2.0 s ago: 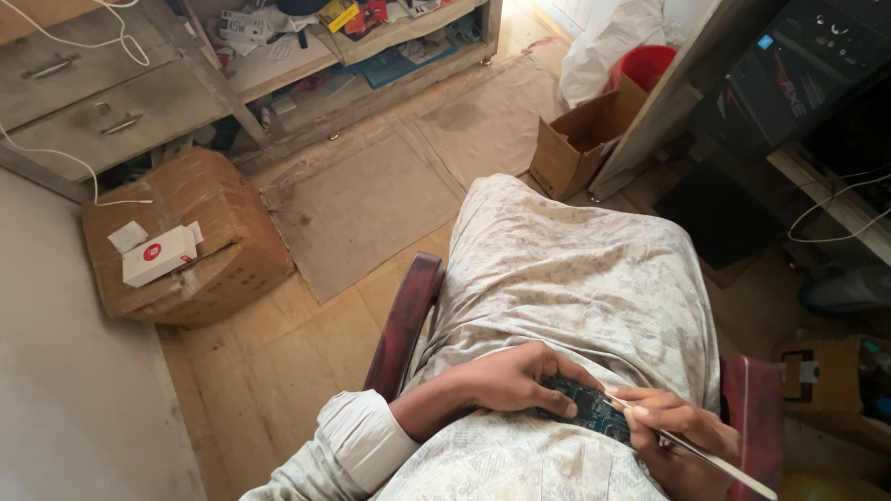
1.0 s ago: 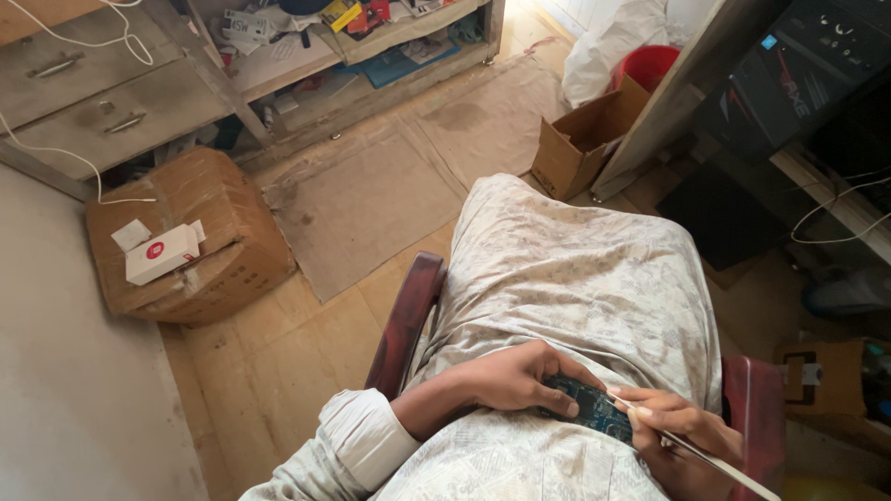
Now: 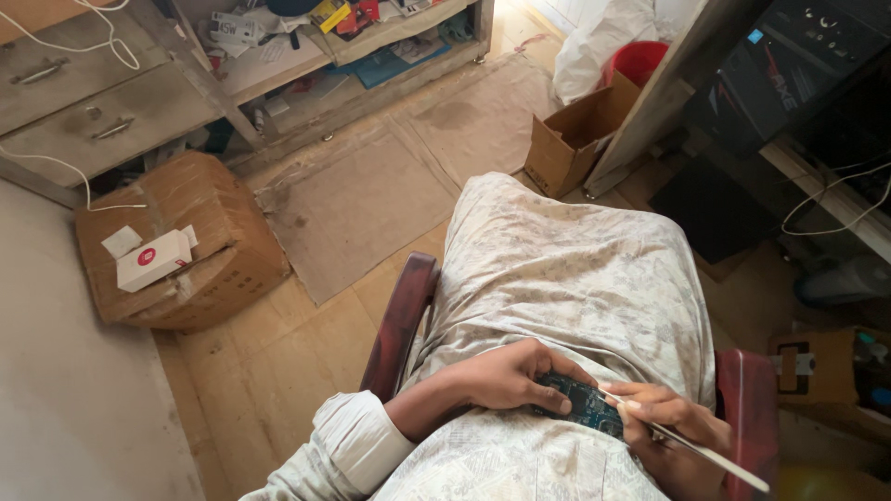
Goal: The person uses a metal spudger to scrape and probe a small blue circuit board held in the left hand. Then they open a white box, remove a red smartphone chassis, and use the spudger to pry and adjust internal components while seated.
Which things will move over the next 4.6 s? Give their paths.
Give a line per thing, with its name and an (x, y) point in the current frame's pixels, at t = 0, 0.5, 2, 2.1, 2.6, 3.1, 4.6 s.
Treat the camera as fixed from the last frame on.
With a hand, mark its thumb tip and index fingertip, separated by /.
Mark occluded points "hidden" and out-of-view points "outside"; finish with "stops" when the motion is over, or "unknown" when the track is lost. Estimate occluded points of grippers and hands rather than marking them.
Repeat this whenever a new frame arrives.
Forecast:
metal spudger: (685, 441) (683, 445) (680, 455) (680, 456) (713, 447) (718, 428) (688, 449)
right hand: (623, 412)/(632, 408) (620, 417)/(630, 411) (617, 422)/(624, 407) (617, 421)/(625, 408) (638, 411)/(664, 404) (656, 416)/(655, 410) (617, 420)/(623, 411)

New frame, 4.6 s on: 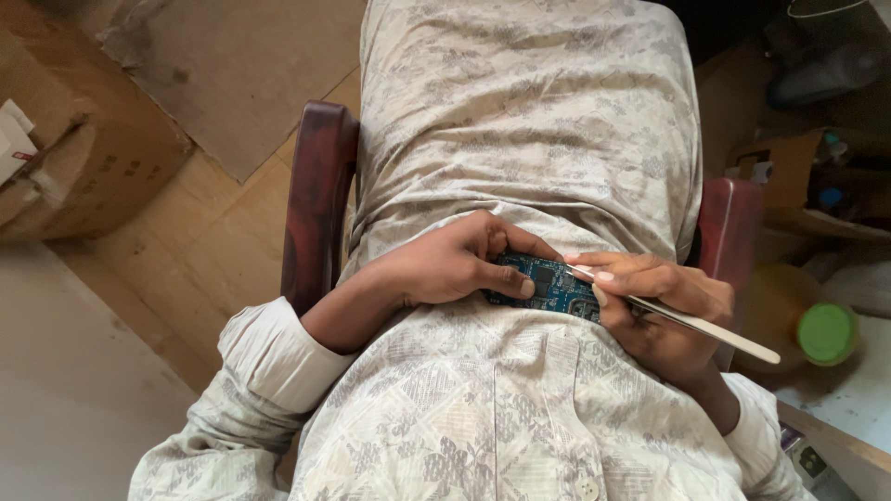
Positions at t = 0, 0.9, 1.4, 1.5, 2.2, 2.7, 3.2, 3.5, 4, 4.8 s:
metal spudger: (677, 315) (673, 294) (675, 298) (671, 301) stops

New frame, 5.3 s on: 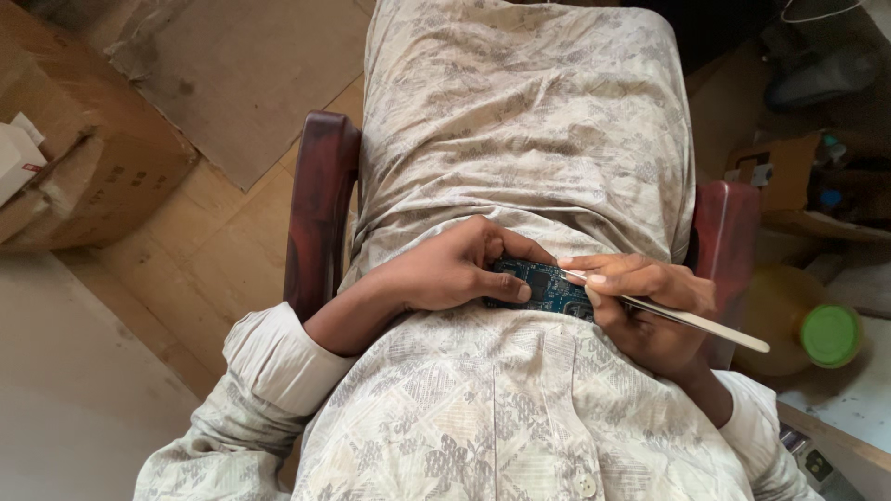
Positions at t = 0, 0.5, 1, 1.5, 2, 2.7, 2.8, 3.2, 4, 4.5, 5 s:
metal spudger: (667, 310) (665, 310) (665, 310) (662, 310) (664, 311) (664, 312) (667, 313) (671, 310) (662, 304) (658, 297) (651, 294)
right hand: (590, 289)/(596, 282) (587, 282)/(593, 280) (589, 286)/(594, 282) (586, 294)/(593, 283) (588, 290)/(595, 283) (588, 290)/(593, 284) (588, 294)/(596, 285) (594, 291)/(602, 280) (589, 287)/(595, 278) (591, 274)/(593, 269) (585, 276)/(587, 266)

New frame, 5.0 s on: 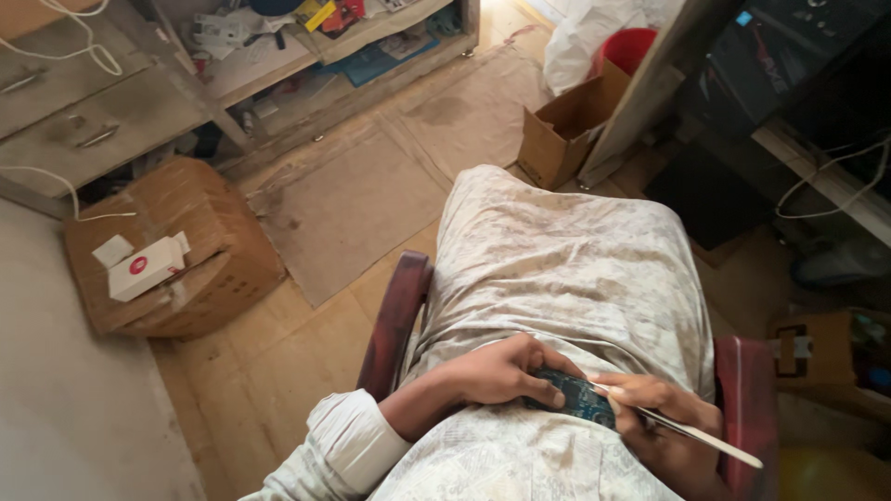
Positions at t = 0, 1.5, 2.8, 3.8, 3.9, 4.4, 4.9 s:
metal spudger: (678, 426) (682, 420) (676, 420) (674, 428) (677, 432) (675, 429) (719, 441)
right hand: (617, 404)/(618, 393) (619, 400)/(619, 393) (614, 400)/(619, 390) (614, 403)/(615, 392) (613, 402)/(618, 390) (612, 402)/(615, 392) (654, 397)/(653, 394)

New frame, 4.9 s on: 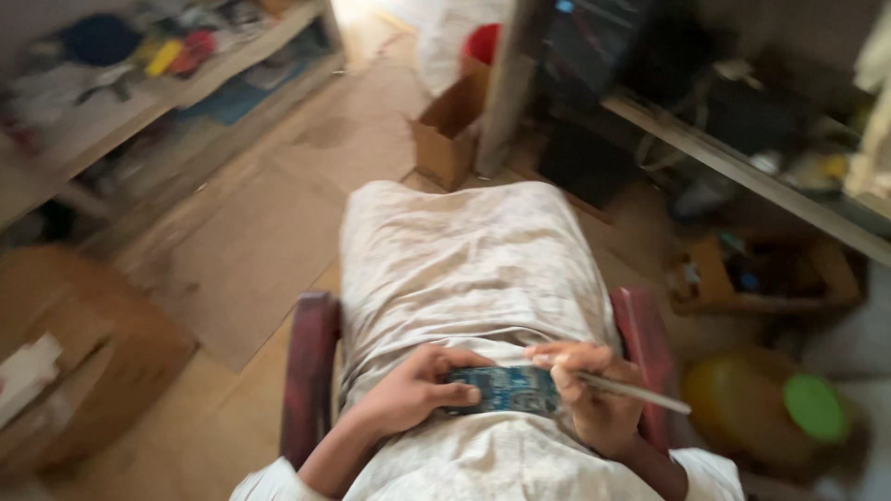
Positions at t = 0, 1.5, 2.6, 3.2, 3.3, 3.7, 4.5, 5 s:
small blue circuit board: (504, 390) (502, 355) (506, 348) (501, 356) (600, 286) outside outside outside
metal spudger: (624, 390) (586, 319) (556, 317) hidden hidden hidden outside outside
left hand: (478, 400)/(498, 376) (467, 343)/(497, 339) (476, 370)/(471, 362) (449, 373)/(448, 338) (440, 368)/(442, 334) (448, 350)/(452, 334) (470, 318)/(480, 314) (471, 312)/(480, 308)
right hand: (564, 367)/(563, 364) (585, 335)/(571, 320) (567, 304)/(546, 306) (531, 355)/(529, 341) (644, 312)/(649, 299) outside outside outside

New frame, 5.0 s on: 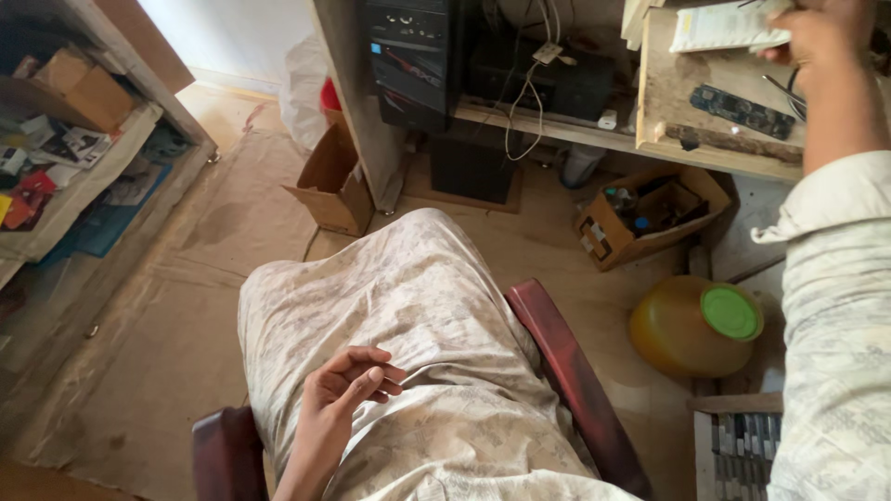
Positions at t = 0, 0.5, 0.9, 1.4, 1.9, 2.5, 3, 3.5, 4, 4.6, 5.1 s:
white Crown package: (731, 26) (658, 85) (351, 352) (338, 354) (338, 364) (338, 381) (345, 409) (247, 409) (241, 360) (366, 341) (363, 309)
red phone chassis: hidden hidden hidden hidden hidden hidden hidden (386, 360) (399, 328) (395, 335) (380, 341)
left hand: (376, 369)/(387, 360) (398, 383)/(406, 349) (319, 392)/(304, 311) (281, 360)/(287, 313) (342, 376)/(283, 326) (345, 397)/(283, 335) (346, 427)/(274, 358) (196, 443)/(158, 363) (171, 383)/(161, 340) (333, 341)/(347, 330) (345, 344)/(374, 336)
right hand: outside (698, 108)/(718, 62) (398, 346)/(395, 289) (390, 335)/(373, 332) (388, 322)/(364, 343) (388, 342)/(360, 347) (386, 355)/(353, 361) (388, 353)/(365, 349) (418, 326)/(401, 314) (417, 335)/(402, 311) (405, 343)/(389, 310)

